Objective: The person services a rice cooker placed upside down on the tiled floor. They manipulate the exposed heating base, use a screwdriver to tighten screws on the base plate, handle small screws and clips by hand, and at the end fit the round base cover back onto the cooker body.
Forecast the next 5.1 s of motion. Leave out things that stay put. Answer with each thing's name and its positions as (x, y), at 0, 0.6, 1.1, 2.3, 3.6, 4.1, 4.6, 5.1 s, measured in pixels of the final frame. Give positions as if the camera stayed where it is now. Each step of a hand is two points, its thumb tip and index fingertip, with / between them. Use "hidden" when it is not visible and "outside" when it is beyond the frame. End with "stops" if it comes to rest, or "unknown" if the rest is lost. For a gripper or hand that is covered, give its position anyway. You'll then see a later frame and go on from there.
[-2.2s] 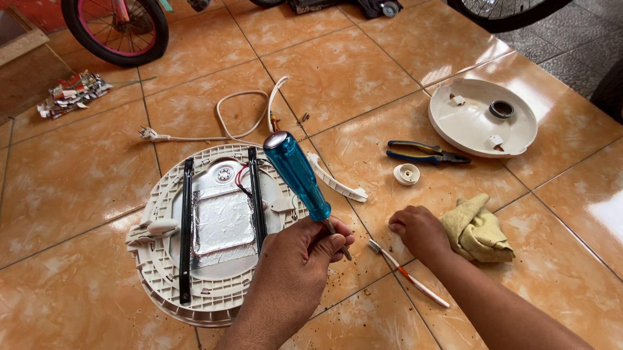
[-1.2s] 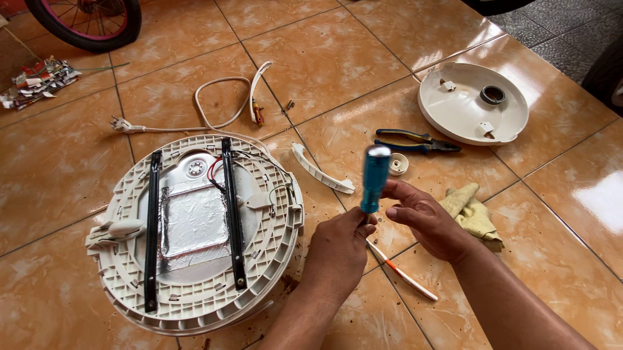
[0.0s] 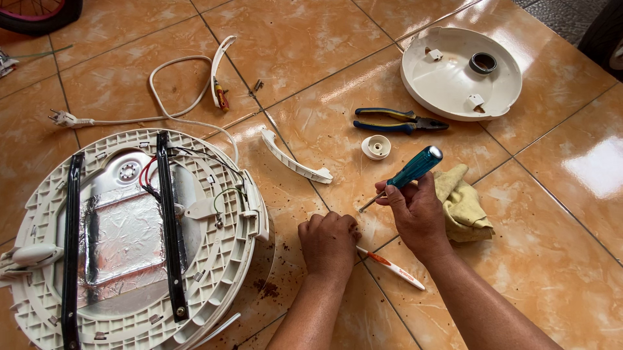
blue-handled screwdriver: (403, 177) (453, 153) (504, 126) (214, 213) (135, 237) (164, 203) (160, 204) (156, 203)
small metal screw: hidden (357, 197) (346, 181) (167, 260) hidden hidden hidden hidden
left hand: (356, 233)/(352, 228) (339, 195)/(339, 196) (329, 180)/(325, 178) (143, 280)/(158, 266) (113, 289)/(121, 280) (99, 297)/(113, 288) (101, 295)/(114, 286) (87, 298)/(99, 293)
right hand: (391, 186)/(402, 177) (434, 161)/(442, 146) (477, 141)/(488, 115) (179, 238)/(190, 243) (133, 267)/(139, 251) (163, 210)/(150, 190) (160, 210)/(146, 190) (158, 204)/(138, 183)

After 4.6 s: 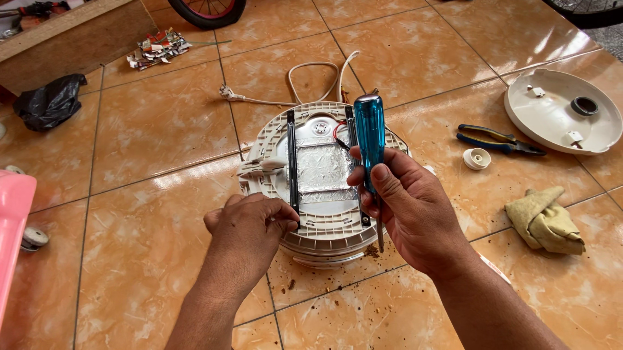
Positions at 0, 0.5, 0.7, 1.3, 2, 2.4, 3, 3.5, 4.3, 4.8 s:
blue-handled screwdriver: (372, 163) (374, 162) (378, 160) (372, 160) (314, 202) (311, 205) (307, 211) (331, 189) (358, 143) (334, 142)
left hand: (291, 223)/(295, 220) (283, 222)/(291, 221) (286, 221)/(293, 220) (290, 222)/(301, 219) (280, 217)/(293, 215) (285, 218)/(288, 213) (282, 216)/(285, 214) (299, 213)/(297, 202) (295, 208)/(285, 194) (292, 206)/(286, 191)
right hand: (380, 166)/(357, 153) (384, 161)/(358, 147) (387, 160)/(362, 145) (374, 165)/(356, 154) (316, 214)/(310, 214) (316, 215)/(306, 220) (312, 223)/(307, 225) (338, 195)/(324, 196) (348, 156)/(348, 139) (327, 164)/(319, 140)

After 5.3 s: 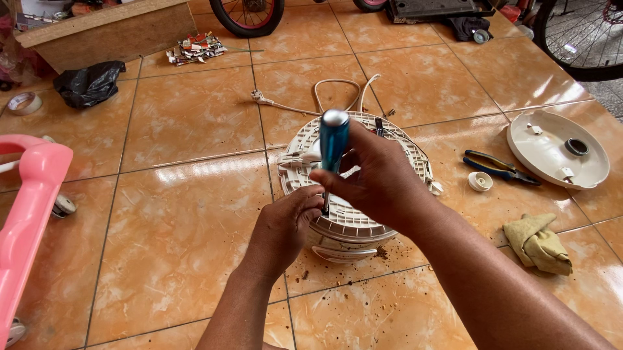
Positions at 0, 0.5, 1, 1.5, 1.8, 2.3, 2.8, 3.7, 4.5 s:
blue-handled screwdriver: (331, 158) (333, 159) (332, 159) (337, 162) (341, 156) (343, 160) (340, 153) (346, 147) (346, 155)
left hand: (318, 209)/(323, 193) (327, 203)/(327, 195) (338, 200)/(335, 191) (342, 196)/(340, 186) (342, 188)/(345, 185) (342, 194)/(346, 182) (348, 177)/(347, 154) (349, 167)/(336, 84) (344, 172)/(326, 100)
right hand: (313, 176)/(327, 151) (303, 177)/(331, 160) (310, 166)/(344, 128) (316, 152)/(358, 128) (314, 148)/(335, 121) (328, 148)/(356, 120) (329, 140)/(340, 112) (357, 150)/(343, 124) (319, 154)/(354, 124)

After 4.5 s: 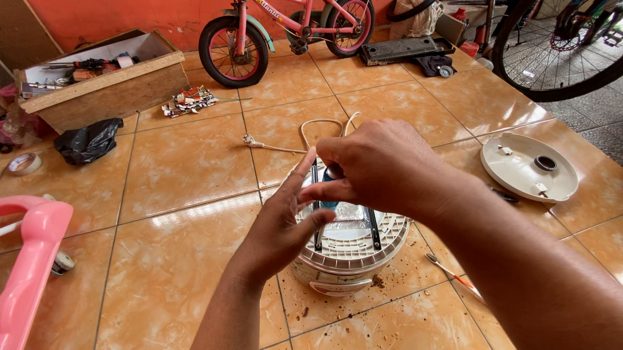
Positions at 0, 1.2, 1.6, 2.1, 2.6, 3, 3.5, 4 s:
blue-handled screwdriver: (330, 197) (317, 200) (319, 204) stops
left hand: (330, 211)/(310, 149) (327, 227)/(327, 192) (321, 235)/(324, 227) (318, 233)/(324, 231) (317, 233)/(326, 226) (316, 235)/(327, 225) (319, 237)/(326, 235) (319, 236)/(325, 238)
right hand: (306, 199)/(335, 169) (288, 215)/(311, 180) (299, 201)/(343, 181) (287, 205)/(322, 182) (297, 203)/(343, 187) (306, 199)/(351, 183) (301, 196)/(350, 182) (298, 205)/(339, 185)

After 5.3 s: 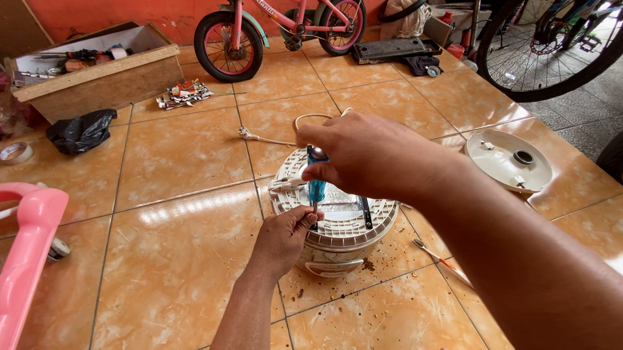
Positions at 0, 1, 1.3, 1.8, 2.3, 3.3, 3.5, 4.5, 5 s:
blue-handled screwdriver: (316, 187) (311, 189) (355, 158) (423, 158) (399, 171) (400, 162) (406, 158) (395, 176) (392, 177)
left hand: (317, 217)/(320, 216) (316, 217)/(320, 215) (322, 197)/(323, 191) (383, 140)/(379, 137) (361, 140)/(359, 141) (356, 144)/(355, 142) (357, 146)/(353, 133) (343, 126)/(348, 138) (347, 136)/(348, 146)
right hand: (283, 180)/(305, 149) (295, 186)/(315, 161) (361, 146)/(368, 136) (433, 169)/(426, 157) (402, 178)/(405, 173) (405, 169)/(407, 166) (415, 166)/(410, 161) (402, 181)/(403, 177) (399, 182)/(400, 179)

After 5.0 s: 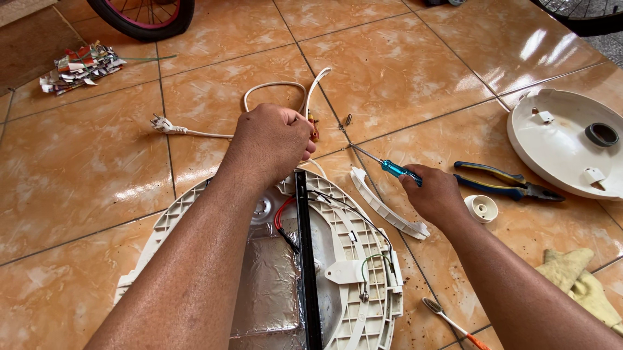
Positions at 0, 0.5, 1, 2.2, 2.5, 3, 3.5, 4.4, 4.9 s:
blue-handled screwdriver: (392, 168) (430, 157) (366, 256) (376, 266) (333, 295) (339, 289) (333, 302) (389, 281) (371, 302)
small metal screw: hidden hidden hidden hidden hidden hidden (273, 344) (311, 334) outside
small metal screw: (350, 146) (355, 101) (4, 274) hidden hidden hidden hidden hidden hidden
left hand: (307, 122)/(312, 137) (283, 139)/(293, 124) (146, 263)/(187, 240) (253, 295)/(302, 286) (279, 298)/(319, 301) (144, 297)/(212, 263) (238, 332)/(231, 277) (304, 346)/(291, 333) outside
right hand: (402, 177)/(404, 170) (461, 176)/(441, 167) (424, 288)/(385, 270) (329, 311)/(339, 269) (308, 330)/(307, 306) (302, 337)/(302, 327) (288, 337)/(297, 327) (331, 344)/(334, 319) outside

